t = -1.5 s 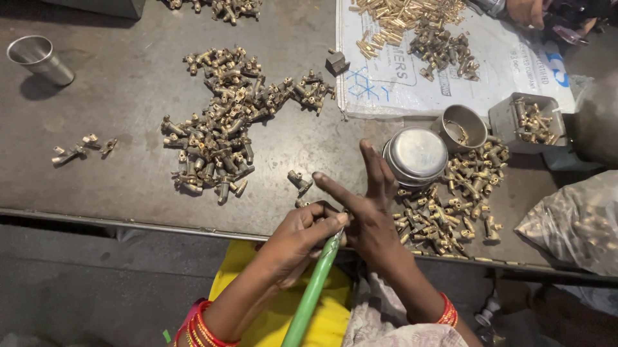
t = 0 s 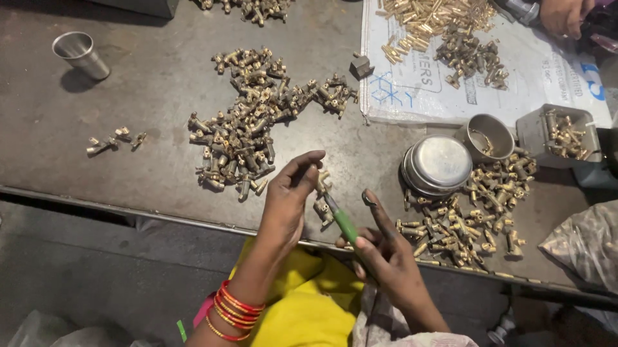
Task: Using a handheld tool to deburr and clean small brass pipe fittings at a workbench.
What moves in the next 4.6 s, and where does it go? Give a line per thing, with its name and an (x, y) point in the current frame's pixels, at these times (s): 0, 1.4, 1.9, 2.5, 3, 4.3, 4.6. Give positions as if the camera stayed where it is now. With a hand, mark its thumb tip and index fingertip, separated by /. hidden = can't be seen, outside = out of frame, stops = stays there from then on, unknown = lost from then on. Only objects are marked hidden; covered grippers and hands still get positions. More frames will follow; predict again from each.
green-handled deburring tool: (348, 229) (355, 230) (413, 198) (384, 200) (382, 225) (350, 230) (335, 270)
small brass pipe fitting: hidden hidden hidden (342, 148) (342, 176) hidden hidden
left hand: (317, 170)/(320, 155) (319, 193)/(324, 176) (321, 116)/(334, 96) (334, 151)/(348, 139) (332, 178)/(343, 172) (337, 196)/(342, 187) (352, 213)/(356, 214)
right hand: (360, 243)/(377, 195) (363, 240)/(372, 195) (420, 200)/(448, 167) (393, 214)/(408, 176) (390, 218)/(378, 188) (362, 235)/(371, 190) (352, 224)/(379, 166)

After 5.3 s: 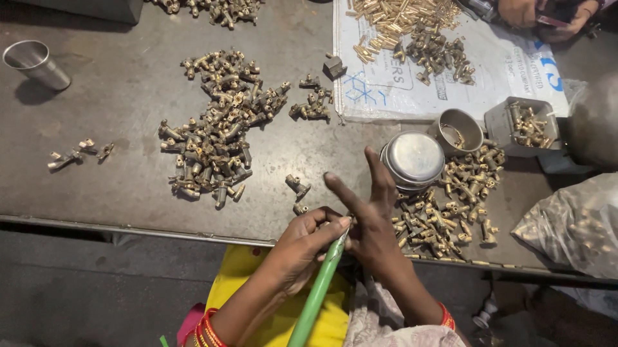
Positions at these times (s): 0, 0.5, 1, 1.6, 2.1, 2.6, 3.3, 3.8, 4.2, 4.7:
green-handled deburring tool: (320, 285) (322, 245) (323, 233) (332, 231) (335, 229) (333, 218) (386, 196) (354, 207) (342, 214) (334, 226)
small brass pipe fitting: hidden hidden (278, 181) (297, 181) (298, 181) (295, 178) hidden hidden hidden hidden
small brass pipe fitting: hidden hidden hidden hidden hidden hidden hidden (310, 153) (301, 169) (278, 176)
left hand: (342, 222)/(347, 225) (326, 198)/(328, 198) (258, 153)/(278, 154) (283, 170)/(289, 154) (293, 175)/(300, 161) (289, 173)/(295, 157) (306, 114)/(308, 104) (305, 150)/(308, 146) (304, 172)/(302, 148) (282, 176)/(280, 152)
right hand: (330, 219)/(336, 173) (335, 231)/(350, 183) (337, 248)/(347, 204) (350, 235)/(349, 200) (356, 233)/(348, 205) (347, 237)/(357, 192) (394, 202)/(421, 166) (364, 226)/(378, 188) (355, 228)/(361, 188) (351, 234)/(355, 198)

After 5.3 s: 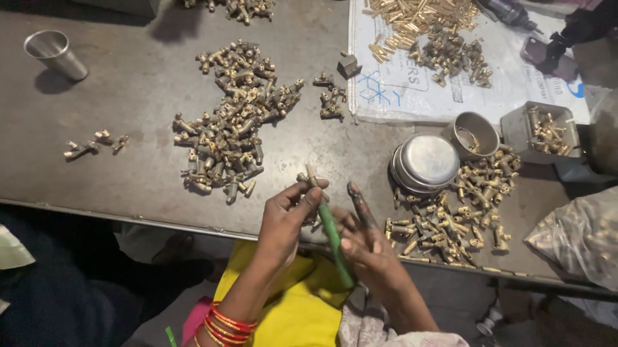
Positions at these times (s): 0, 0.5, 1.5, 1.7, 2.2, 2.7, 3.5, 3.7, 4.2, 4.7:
green-handled deburring tool: (331, 231) (323, 278) (320, 266) (319, 274) (314, 278) (325, 240) (339, 226) (342, 230) (345, 236) (339, 231)
small brass pipe fitting: hidden hidden hidden hidden hidden hidden (306, 186) (310, 185) (309, 189) (285, 179)
left hand: (318, 190)/(326, 184) (345, 214)/(348, 220) (332, 204)/(339, 210) (335, 207)/(343, 213) (335, 205)/(343, 210) (325, 191)/(326, 194) (295, 164)/(304, 160) (299, 171)/(304, 157) (305, 186)/(308, 166) (278, 178)/(278, 156)
right hand: (344, 241)/(355, 191) (332, 216)/(358, 167) (355, 217)/(352, 164) (336, 210)/(351, 150) (320, 209)/(331, 160) (336, 229)/(351, 182) (345, 242)/(364, 194) (357, 239)/(364, 198) (362, 240)/(349, 230) (359, 246)/(363, 203)

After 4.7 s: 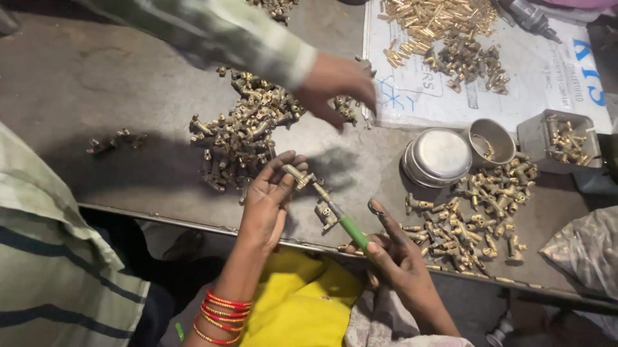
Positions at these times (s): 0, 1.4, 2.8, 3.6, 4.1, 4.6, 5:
green-handled deburring tool: (351, 229) (387, 192) (345, 219) (337, 275) (337, 273) (341, 223) (334, 233)
small brass pipe fitting: hidden (351, 141) hidden hidden hidden (306, 195) (298, 181)
left hand: (291, 175)/(291, 154) (348, 133)/(344, 130) (331, 189)/(335, 178) (353, 217)/(356, 221) (355, 220)/(354, 225) (328, 183)/(323, 186) (285, 152)/(299, 155)
right hand: (370, 245)/(374, 203) (396, 209)/(413, 174) (357, 233)/(367, 190) (345, 219)/(375, 161) (362, 202)/(355, 157) (351, 235)/(362, 194) (348, 247)/(355, 203)

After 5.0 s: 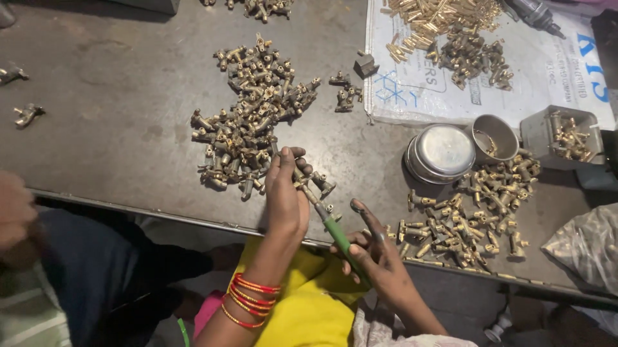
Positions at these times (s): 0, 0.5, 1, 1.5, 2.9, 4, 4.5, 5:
green-handled deburring tool: (336, 233) (353, 219) (351, 217) (356, 229) (409, 203) (375, 207) (364, 210) (360, 213)
small brass pipe fitting: (299, 179) (324, 183) (322, 179) (290, 157) hidden hidden hidden hidden
small brass pipe fitting: hidden hidden hidden hidden hidden (328, 158) (329, 169) (300, 194)
left hand: (287, 150)/(301, 153) (312, 162)/(319, 156) (320, 175)/(324, 157) (287, 154)/(286, 134) (360, 90)/(358, 88) (319, 161)/(322, 146) (329, 169)/(328, 147) (295, 188)/(304, 172)
right hand: (350, 247)/(357, 202) (361, 236)/(378, 189) (363, 231)/(374, 186) (376, 231)/(372, 196) (418, 220)/(439, 185) (390, 220)/(400, 179) (378, 226)/(381, 184) (371, 233)/(384, 192)

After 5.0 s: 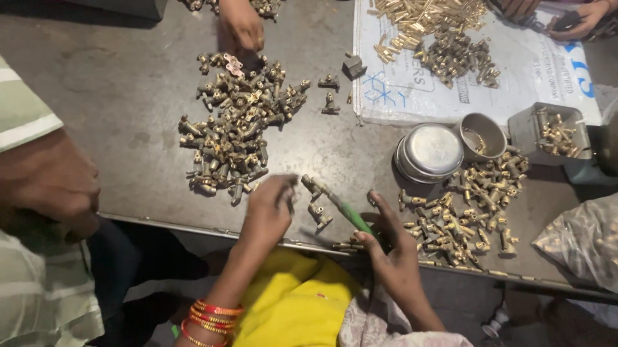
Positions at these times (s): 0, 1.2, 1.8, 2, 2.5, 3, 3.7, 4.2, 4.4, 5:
green-handled deburring tool: (351, 216) (335, 274) (331, 275) (331, 261) (338, 230) (338, 225) (346, 230) (344, 230) (348, 229) (352, 257)
small brass pipe fitting: (291, 198) hidden hidden hidden (293, 194) (312, 185) (311, 185) (285, 177) (295, 181) (308, 239)
left hand: (286, 192)/(294, 176) (351, 217)/(355, 222) (350, 220)/(354, 225) (339, 209)/(343, 206) (284, 163)/(300, 171) (304, 164)/(307, 159) (309, 185)/(312, 162) (286, 179)/(285, 154) (296, 184)/(295, 161) (276, 198)/(288, 191)
right hand: (361, 235)/(374, 194) (334, 230)/(367, 168) (341, 198)/(345, 160) (347, 220)/(366, 169) (351, 246)/(361, 202) (346, 245)/(362, 198) (363, 236)/(359, 199) (360, 249)/(369, 208) (360, 248)/(373, 204) (366, 271)/(362, 229)

